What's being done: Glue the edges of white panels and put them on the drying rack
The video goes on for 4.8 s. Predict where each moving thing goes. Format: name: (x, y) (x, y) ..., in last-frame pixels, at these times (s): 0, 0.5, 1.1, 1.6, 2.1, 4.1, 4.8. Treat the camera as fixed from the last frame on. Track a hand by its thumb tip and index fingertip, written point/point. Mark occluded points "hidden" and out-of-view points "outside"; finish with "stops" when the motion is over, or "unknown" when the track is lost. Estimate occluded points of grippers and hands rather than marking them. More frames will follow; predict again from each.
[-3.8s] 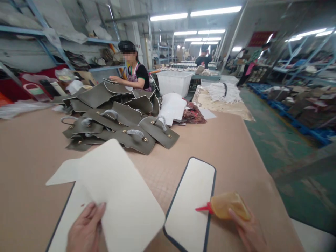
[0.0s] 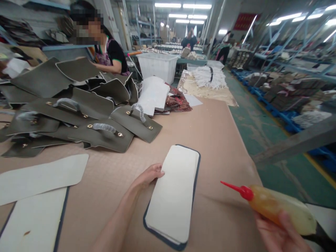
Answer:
glue bottle with red nozzle: hidden (261, 207) (256, 208) (243, 206) (225, 211) (209, 194) (208, 194)
left hand: (170, 174)/(172, 170) (170, 174)/(169, 171) (161, 179)/(159, 178) (159, 181)/(159, 180) (159, 181)/(161, 176) (159, 181)/(162, 185) (158, 186)/(163, 183)

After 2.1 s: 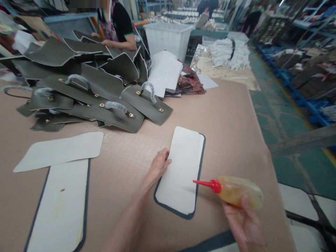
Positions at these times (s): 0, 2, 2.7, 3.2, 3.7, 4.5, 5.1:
glue bottle with red nozzle: (236, 192) (219, 176) (217, 176) (218, 177) (218, 177) (240, 158) (252, 174)
plain white panel: (180, 170) (181, 171) (181, 171) (182, 170) (182, 171) (192, 164) (179, 169)
white panel with dark border: (181, 174) (181, 174) (181, 174) (181, 174) (181, 174) (192, 165) (179, 171)
left hand: (170, 161)/(171, 157) (170, 161)/(172, 165) (168, 165)/(173, 163) (169, 164)/(172, 166) (169, 163)/(173, 161) (165, 167)/(176, 161) (190, 181)/(194, 163)
right hand: (243, 189)/(240, 180) (223, 174)/(224, 170) (220, 174)/(222, 170) (221, 174)/(221, 171) (222, 175)/(222, 171) (247, 157)/(243, 154) (266, 176)/(255, 170)

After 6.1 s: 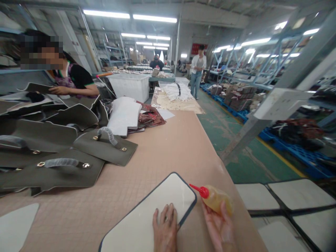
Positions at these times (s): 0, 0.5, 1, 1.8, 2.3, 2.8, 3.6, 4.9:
glue bottle with red nozzle: (216, 200) (216, 202) (185, 197) (185, 197) (219, 192) (225, 193) (225, 194) (201, 194)
plain white panel: (150, 218) (150, 218) (151, 229) (150, 237) hidden hidden (162, 215) (152, 227)
white panel with dark border: (150, 218) (150, 218) (152, 229) (152, 235) hidden hidden (162, 214) (152, 227)
left hand: (175, 218)/(176, 211) (174, 224)/(177, 210) (165, 236)/(172, 210) outside unknown
right hand: (223, 199)/(218, 193) (220, 204)/(218, 194) (188, 194)/(184, 188) (186, 196)/(188, 188) (227, 192)/(219, 180) (234, 192)/(225, 181) (233, 195)/(225, 184) (204, 191)/(200, 186)

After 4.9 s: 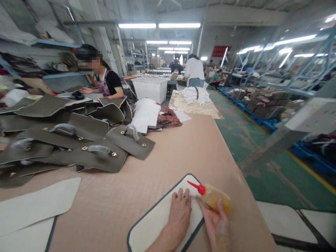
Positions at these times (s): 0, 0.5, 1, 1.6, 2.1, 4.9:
plain white panel: (165, 219) (166, 226) (166, 232) (164, 229) hidden hidden
white panel with dark border: (165, 219) (166, 226) (166, 232) (164, 229) hidden hidden
left hand: (189, 204)/(192, 197) (182, 234)/(181, 208) outside/(142, 238) outside/(185, 225) unknown

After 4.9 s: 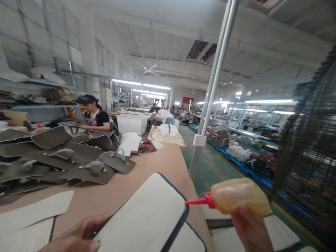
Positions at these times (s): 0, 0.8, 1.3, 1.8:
glue bottle with red nozzle: (237, 197) (223, 205) (223, 204) (227, 212)
plain white panel: (143, 220) (135, 213) (134, 213) (137, 213)
white panel with dark border: (145, 221) (137, 214) (136, 214) (140, 215)
left hand: (98, 243)/(126, 220) (104, 224)/(129, 208) (108, 220)/(130, 205) (114, 221)/(134, 205)
right hand: (239, 199)/(243, 183) (222, 205)/(234, 191) (221, 204)/(233, 194) (224, 211)/(236, 199)

